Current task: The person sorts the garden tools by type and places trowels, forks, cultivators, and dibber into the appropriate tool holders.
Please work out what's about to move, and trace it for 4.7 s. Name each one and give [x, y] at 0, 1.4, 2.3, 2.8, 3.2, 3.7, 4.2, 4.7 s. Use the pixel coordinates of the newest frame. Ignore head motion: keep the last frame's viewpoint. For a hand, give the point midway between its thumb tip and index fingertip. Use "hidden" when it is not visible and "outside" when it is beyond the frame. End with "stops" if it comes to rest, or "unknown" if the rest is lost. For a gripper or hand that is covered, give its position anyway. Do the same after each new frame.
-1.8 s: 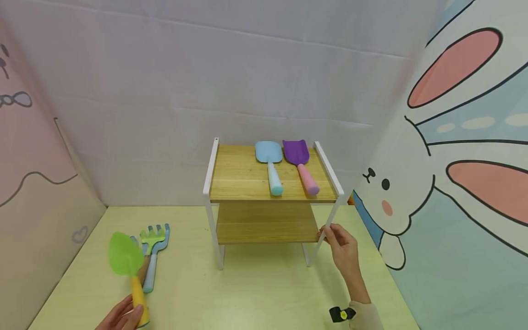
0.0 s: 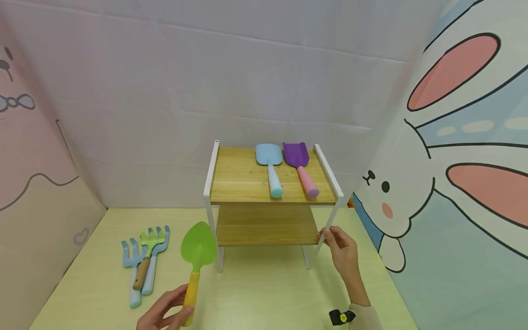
green trowel with yellow handle: [196, 268] [218, 221] [229, 195] [232, 189] [233, 187] [235, 178] [237, 172] [237, 168]
left hand: [191, 293] [214, 252] [226, 222] [229, 208] [231, 200] [232, 192] [235, 185] [235, 183]

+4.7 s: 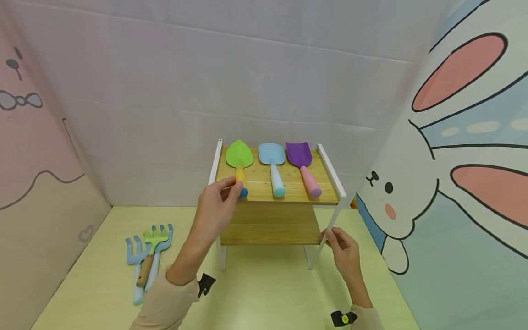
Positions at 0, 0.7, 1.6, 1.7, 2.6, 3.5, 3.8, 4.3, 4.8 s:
left hand: [238, 182] [240, 184] [226, 203] [224, 205] [209, 226] [197, 245] [190, 249] [181, 252] [170, 255]

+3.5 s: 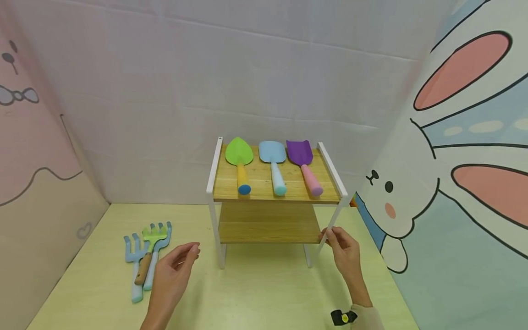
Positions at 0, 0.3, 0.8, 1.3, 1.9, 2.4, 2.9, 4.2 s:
left hand: [196, 244] [189, 247] [180, 251] [169, 254] [154, 254] [144, 252] [143, 255] [142, 261]

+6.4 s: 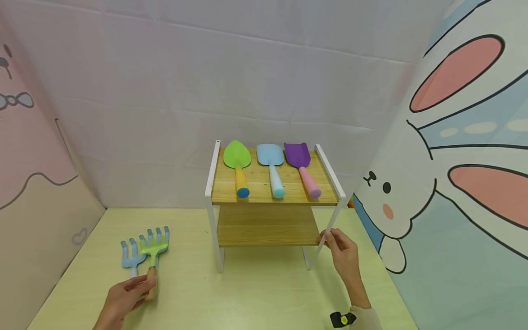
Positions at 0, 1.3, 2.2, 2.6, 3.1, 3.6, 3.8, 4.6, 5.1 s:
green rake with wooden handle: [152, 266] [164, 271] [180, 278] [195, 281] [213, 280] [232, 273] [237, 269] [254, 253] [267, 239]
left hand: [150, 277] [163, 285] [180, 289] [192, 292] [210, 291] [228, 286] [234, 282] [252, 265] [264, 250]

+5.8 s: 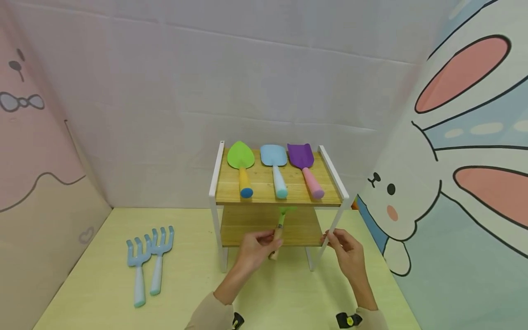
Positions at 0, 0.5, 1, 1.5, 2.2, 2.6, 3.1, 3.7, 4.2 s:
green rake with wooden handle: [280, 226] [285, 220] [290, 217] [292, 215] stops
left hand: [277, 238] [284, 230] [290, 227] [295, 225] [299, 223] [298, 222] [293, 221] [285, 225] [280, 232]

